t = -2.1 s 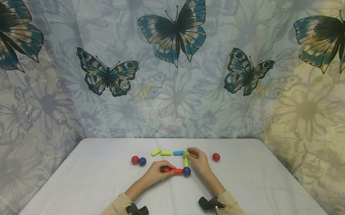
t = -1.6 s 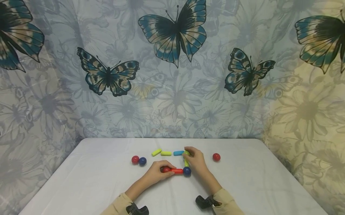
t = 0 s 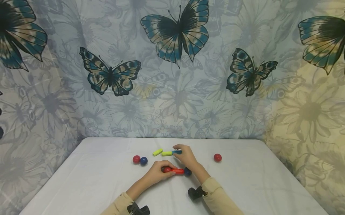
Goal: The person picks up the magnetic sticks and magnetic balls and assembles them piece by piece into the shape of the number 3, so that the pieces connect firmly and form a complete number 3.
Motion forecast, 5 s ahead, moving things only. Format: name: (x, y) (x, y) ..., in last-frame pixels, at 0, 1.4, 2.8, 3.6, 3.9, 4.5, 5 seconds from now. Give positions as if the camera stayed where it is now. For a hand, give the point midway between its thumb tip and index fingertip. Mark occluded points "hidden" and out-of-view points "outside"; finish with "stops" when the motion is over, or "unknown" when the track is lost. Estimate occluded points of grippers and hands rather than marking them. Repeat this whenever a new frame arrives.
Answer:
light blue magnetic stick: (177, 152) (173, 156) (175, 153) (183, 145) (184, 144) stops
right hand: (178, 152) (175, 157) (177, 149) (187, 140) (189, 139) (192, 141) (192, 143)

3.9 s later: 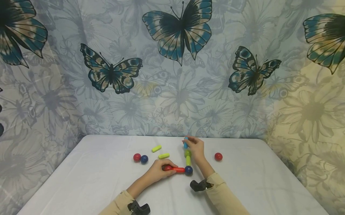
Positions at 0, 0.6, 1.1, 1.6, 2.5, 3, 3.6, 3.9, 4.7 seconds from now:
right hand: (190, 138) (193, 140) (193, 142) (192, 143) (195, 142) (199, 143) (209, 143) (215, 143) (220, 153)

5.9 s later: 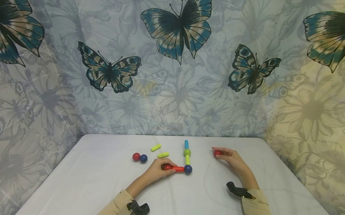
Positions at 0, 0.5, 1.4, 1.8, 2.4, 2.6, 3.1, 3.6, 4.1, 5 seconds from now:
red magnetic ball: (217, 154) (217, 153) (209, 149) (205, 149) (199, 145) (197, 144) (193, 141) (191, 139) (189, 138) (188, 137)
right hand: (219, 153) (219, 151) (212, 148) (209, 147) (203, 143) (201, 142) (198, 140) (195, 137) (194, 136) (192, 136)

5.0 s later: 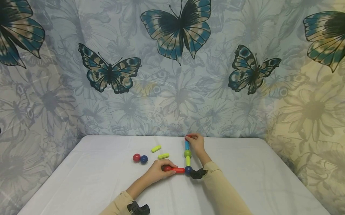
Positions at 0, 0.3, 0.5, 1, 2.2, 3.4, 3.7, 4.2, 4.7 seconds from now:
right hand: (192, 136) (192, 137) (192, 137) (192, 139) (194, 143) (192, 148) stops

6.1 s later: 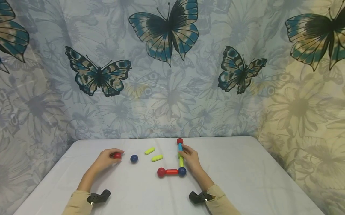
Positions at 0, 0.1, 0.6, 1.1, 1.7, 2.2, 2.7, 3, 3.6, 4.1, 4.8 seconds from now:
red magnetic ball: (118, 155) (120, 155) (136, 147) (140, 150) (141, 150) stops
yellow-green magnetic stick: (157, 158) (157, 158) (157, 158) (157, 158) (157, 158) (157, 158) (157, 158) (157, 158) (158, 158) (161, 155) (166, 148)
left hand: (127, 156) (128, 155) (143, 148) (148, 150) (149, 150) (156, 147) (166, 153) (166, 156) (164, 159) (167, 156) (172, 148)

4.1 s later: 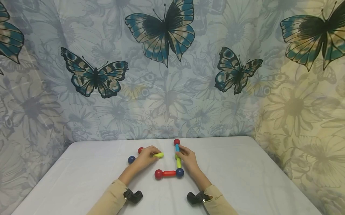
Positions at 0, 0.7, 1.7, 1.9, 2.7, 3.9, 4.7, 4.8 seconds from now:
yellow-green magnetic stick: (158, 155) (164, 148) (166, 144) (166, 144) stops
left hand: (164, 156) (170, 149) (171, 145) (171, 145) (173, 143) stops

